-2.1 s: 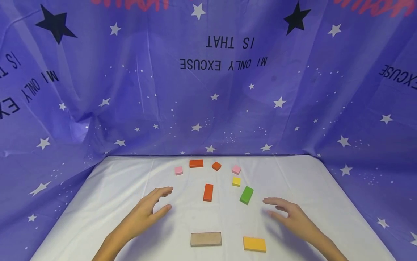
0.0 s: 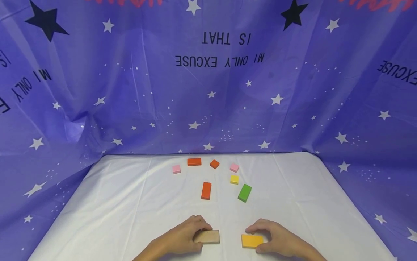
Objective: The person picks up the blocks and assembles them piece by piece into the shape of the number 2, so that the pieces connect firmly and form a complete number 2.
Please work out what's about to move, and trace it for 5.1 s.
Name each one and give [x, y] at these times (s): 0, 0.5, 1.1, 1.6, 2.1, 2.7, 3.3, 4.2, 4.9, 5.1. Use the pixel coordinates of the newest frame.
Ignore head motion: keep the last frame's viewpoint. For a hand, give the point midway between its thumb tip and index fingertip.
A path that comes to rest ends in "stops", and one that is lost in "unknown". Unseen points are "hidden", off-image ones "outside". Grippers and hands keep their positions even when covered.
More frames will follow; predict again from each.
long natural wood block: [205, 236] [206, 232] [207, 220] stops
yellow rectangular block: [253, 241] [253, 241] [253, 240] [252, 239] [249, 232] [243, 222] [236, 219] [230, 218] stops
left hand: [205, 241] [206, 236] [206, 224] stops
right hand: [250, 242] [251, 243] [252, 244] [251, 243] [247, 234] [240, 225] [233, 221] [226, 220] [224, 221] [222, 221]

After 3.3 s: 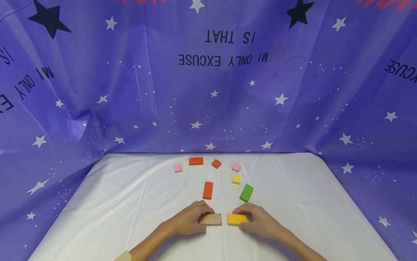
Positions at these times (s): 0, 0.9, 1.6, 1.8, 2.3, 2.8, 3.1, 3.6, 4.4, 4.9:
left hand: [208, 223] [208, 223] [208, 223] [208, 223] [208, 223] [208, 223] [208, 223] [208, 223] [205, 202] [206, 189]
right hand: [234, 221] [228, 220] [225, 222] [223, 222] [221, 222] stops

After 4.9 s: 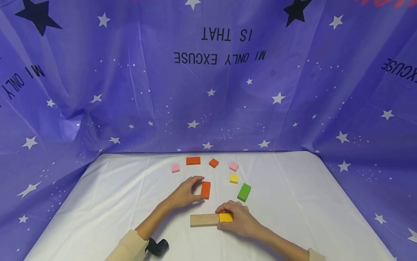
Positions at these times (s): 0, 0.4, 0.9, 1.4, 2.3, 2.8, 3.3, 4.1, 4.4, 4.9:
red-orange rectangular block: [205, 190] [206, 190] [203, 192] [201, 198] [202, 204] stops
left hand: [203, 189] [205, 190] [203, 193] [200, 199] [201, 205] [202, 206] [202, 205] [201, 202] [201, 204] [204, 209]

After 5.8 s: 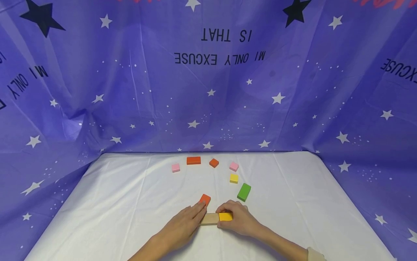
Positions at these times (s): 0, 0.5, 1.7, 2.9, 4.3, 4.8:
green rectangular block: [244, 191] [244, 191] [244, 191] [244, 192] [222, 189] [216, 189]
right hand: [215, 221] [215, 220] [243, 194] [245, 194] [222, 191] [216, 191]

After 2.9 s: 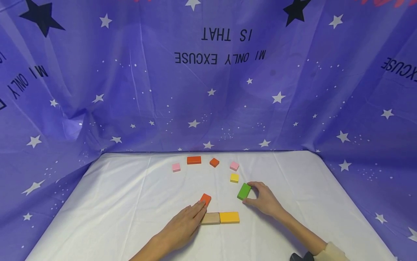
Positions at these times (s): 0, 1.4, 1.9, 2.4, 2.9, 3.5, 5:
green rectangular block: [244, 191] [222, 188] [216, 189] [214, 189] stops
right hand: [245, 193] [223, 190] [217, 191] [213, 191] [213, 191] [213, 191] [232, 179]

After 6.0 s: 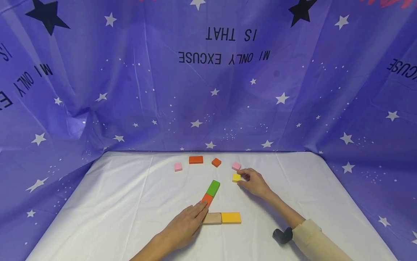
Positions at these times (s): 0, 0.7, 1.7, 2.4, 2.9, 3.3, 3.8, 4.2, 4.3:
small yellow square block: [237, 178] [232, 176] [220, 175] stops
right hand: [237, 179] [233, 178] [220, 177] stops

